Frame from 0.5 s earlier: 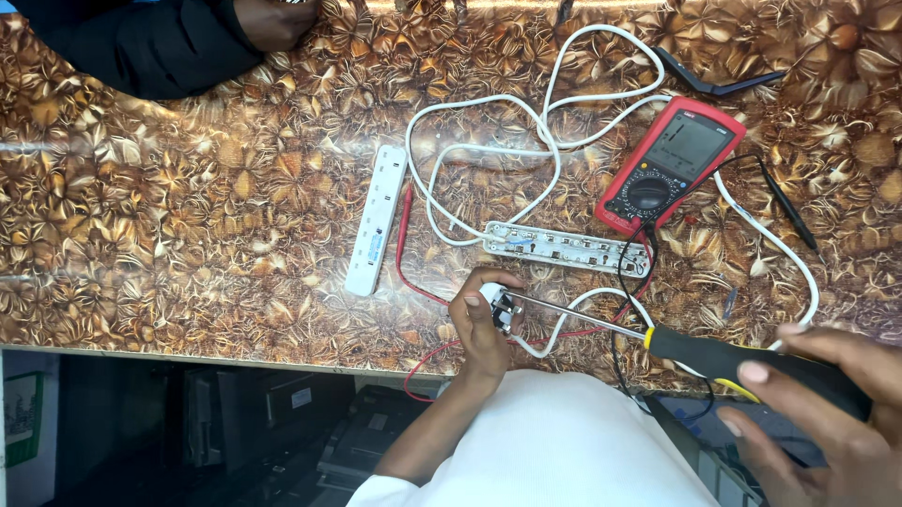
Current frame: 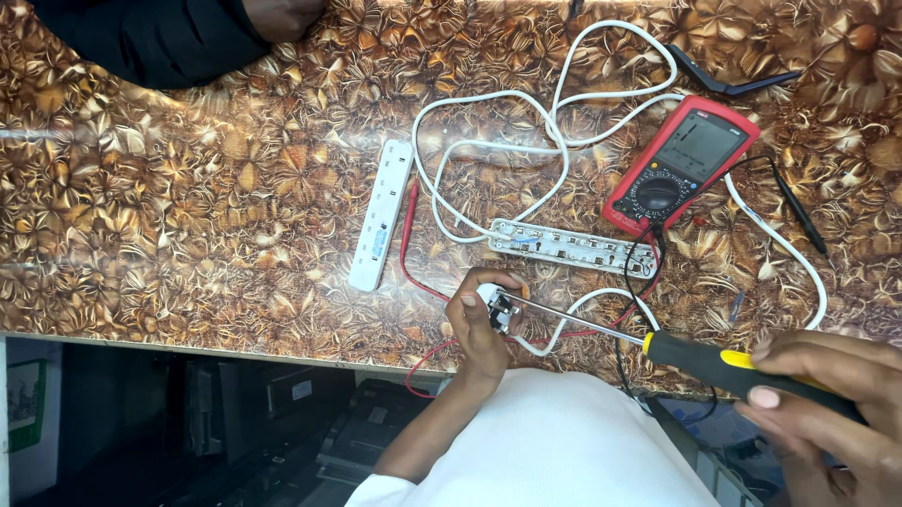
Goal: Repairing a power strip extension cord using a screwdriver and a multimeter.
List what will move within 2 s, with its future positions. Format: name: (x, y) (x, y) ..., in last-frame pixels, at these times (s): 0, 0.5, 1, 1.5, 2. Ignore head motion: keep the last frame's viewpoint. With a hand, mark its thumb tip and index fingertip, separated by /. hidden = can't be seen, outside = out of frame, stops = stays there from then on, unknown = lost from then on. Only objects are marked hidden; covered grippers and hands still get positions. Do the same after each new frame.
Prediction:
opened white plug of the extension cord: (498, 307) (503, 308) (492, 309) (480, 301) (481, 303)
left hand: (467, 293)/(515, 288) (477, 293)/(520, 291) (460, 292)/(508, 293) (443, 267)/(487, 278) (454, 267)/(488, 281)
right hand: (741, 398)/(745, 373) (749, 404)/(755, 369) (730, 405)/(771, 371) (768, 381)/(781, 382) (750, 378)/(763, 381)

